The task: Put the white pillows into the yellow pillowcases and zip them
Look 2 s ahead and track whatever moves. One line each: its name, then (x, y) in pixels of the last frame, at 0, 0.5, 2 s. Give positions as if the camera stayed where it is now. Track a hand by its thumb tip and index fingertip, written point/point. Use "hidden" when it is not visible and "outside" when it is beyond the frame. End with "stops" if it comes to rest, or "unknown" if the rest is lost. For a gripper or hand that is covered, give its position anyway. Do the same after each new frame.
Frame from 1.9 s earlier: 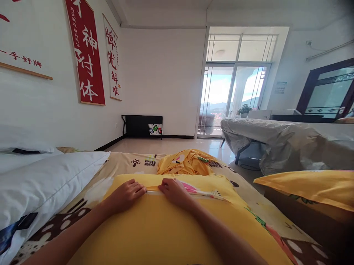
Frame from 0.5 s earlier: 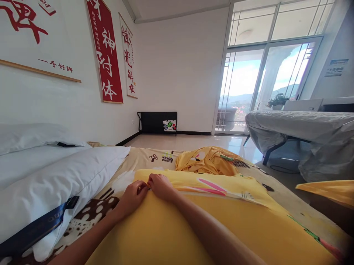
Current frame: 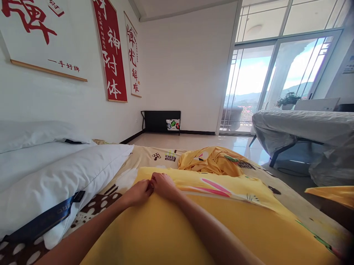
pillow in yellow pillowcase: (199, 217) (201, 217) (206, 222)
left hand: (152, 188)/(149, 192) (142, 187)/(138, 190) (140, 186)/(138, 190)
right hand: (153, 180)/(152, 183) (152, 184)/(152, 186) (168, 189)/(169, 191)

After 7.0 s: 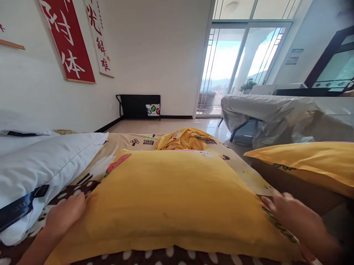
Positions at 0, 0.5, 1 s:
pillow in yellow pillowcase: (174, 199) (170, 191) (170, 192)
left hand: (97, 194)/(90, 202) (169, 154)/(166, 156) (130, 157)/(131, 158)

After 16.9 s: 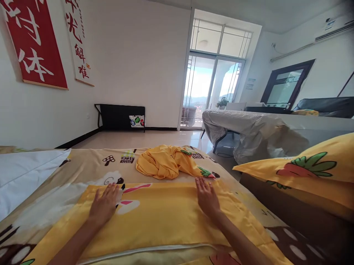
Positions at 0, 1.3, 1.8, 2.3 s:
yellow rabbit-print pillowcase: (160, 228) outside outside outside
right hand: (196, 193)/(193, 181) outside outside outside/(221, 247)

